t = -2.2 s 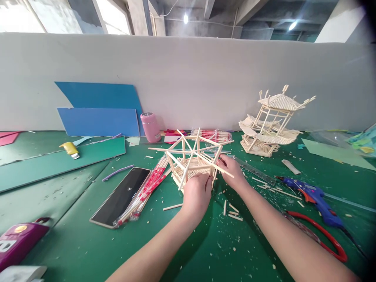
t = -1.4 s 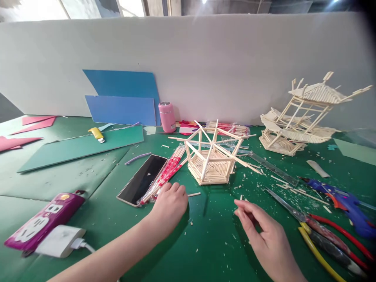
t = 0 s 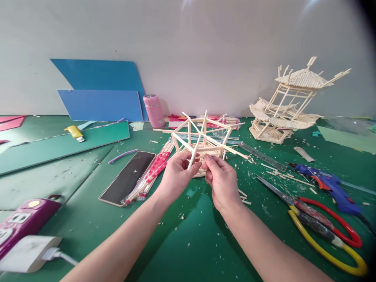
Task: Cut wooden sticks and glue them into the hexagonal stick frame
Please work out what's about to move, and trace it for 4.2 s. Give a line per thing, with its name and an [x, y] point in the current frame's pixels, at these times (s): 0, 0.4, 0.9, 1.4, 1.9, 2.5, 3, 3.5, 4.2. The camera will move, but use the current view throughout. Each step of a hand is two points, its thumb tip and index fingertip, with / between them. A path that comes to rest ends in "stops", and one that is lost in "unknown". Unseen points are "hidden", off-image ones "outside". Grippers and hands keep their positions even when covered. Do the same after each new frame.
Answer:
short wooden stick: [199, 159] [200, 157] [200, 155] [200, 155] [200, 155] [200, 154] [200, 155] [200, 154] [217, 199]
left hand: [203, 163]/[202, 157] [203, 160]/[203, 161] [203, 159]/[201, 167] [203, 158]/[199, 168] [204, 158]/[203, 164] [204, 158]/[200, 167] [204, 160]/[202, 162] [202, 161]/[201, 158] [222, 205]/[226, 215]
right hand: [206, 154]/[206, 163] [207, 154]/[205, 163] [207, 153]/[206, 164] [207, 152]/[206, 164] [206, 152]/[206, 164] [207, 153]/[205, 164] [206, 152]/[205, 162] [207, 153]/[206, 163] [215, 217]/[213, 228]

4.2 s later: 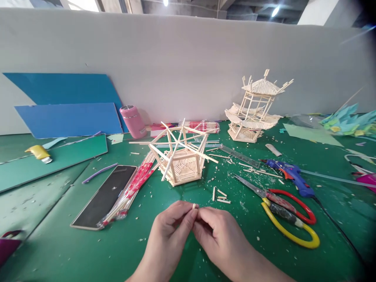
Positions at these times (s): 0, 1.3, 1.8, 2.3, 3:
red and yellow handled scissors: [276, 206] hidden [247, 233] [242, 233] [241, 233]
short wooden stick: [194, 206] [209, 202] [203, 202] [202, 203] [201, 206]
left hand: [199, 211]/[203, 219] [212, 200]/[219, 212] [205, 205]/[213, 212] [204, 206]/[209, 217] [204, 209]/[211, 219]

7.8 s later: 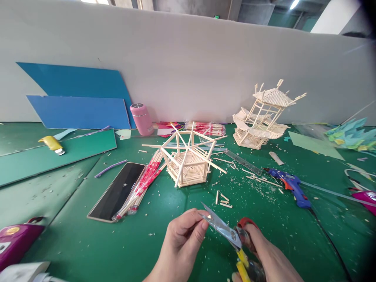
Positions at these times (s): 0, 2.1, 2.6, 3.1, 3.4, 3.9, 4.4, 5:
red and yellow handled scissors: [240, 244] hidden hidden [243, 249] [243, 249] hidden hidden [266, 211]
short wooden stick: [208, 217] [213, 226] [207, 221] [207, 226] [207, 228] [205, 232] [210, 222] [199, 197]
left hand: [210, 223]/[217, 227] [212, 231]/[220, 238] [208, 224]/[214, 231] [209, 227]/[216, 239] [210, 231]/[217, 242] [212, 238]/[221, 251] [210, 221]/[214, 234] [195, 207]/[201, 189]

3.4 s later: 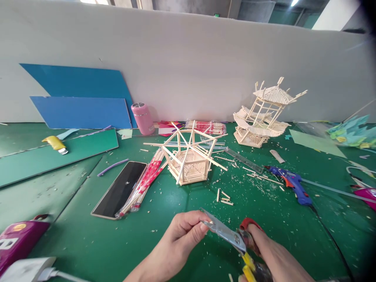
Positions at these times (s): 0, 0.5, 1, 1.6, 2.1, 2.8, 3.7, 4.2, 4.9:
red and yellow handled scissors: [244, 245] hidden hidden [266, 208] stops
short wooden stick: [209, 223] [207, 227] [211, 218] [200, 194] [192, 178] [187, 171] stops
left hand: [211, 226]/[218, 236] [214, 233]/[223, 245] [211, 217]/[215, 230] [196, 203]/[202, 186] [178, 177]/[177, 171] [190, 173]/[193, 173] [190, 173]/[194, 170] stops

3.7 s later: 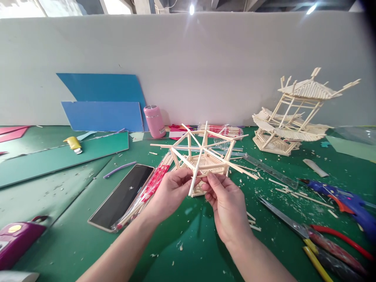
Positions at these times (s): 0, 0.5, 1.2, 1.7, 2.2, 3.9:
short wooden stick: [203, 175] [204, 175] [203, 175] [204, 173] [204, 173] [243, 224]
left hand: [203, 179]/[209, 176] [206, 179]/[210, 179] [205, 179]/[209, 176] [207, 178]/[210, 177] [205, 179]/[209, 177] [249, 224]/[251, 238]

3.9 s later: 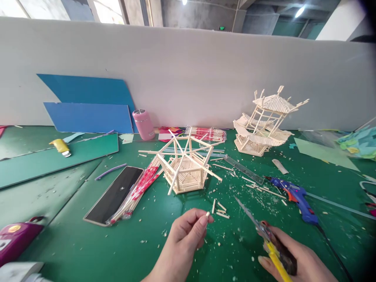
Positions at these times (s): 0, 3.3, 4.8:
short wooden stick: [207, 215] [198, 240] [201, 250]
left hand: [210, 215]/[213, 224] [198, 243]/[207, 260] [200, 253]/[209, 267]

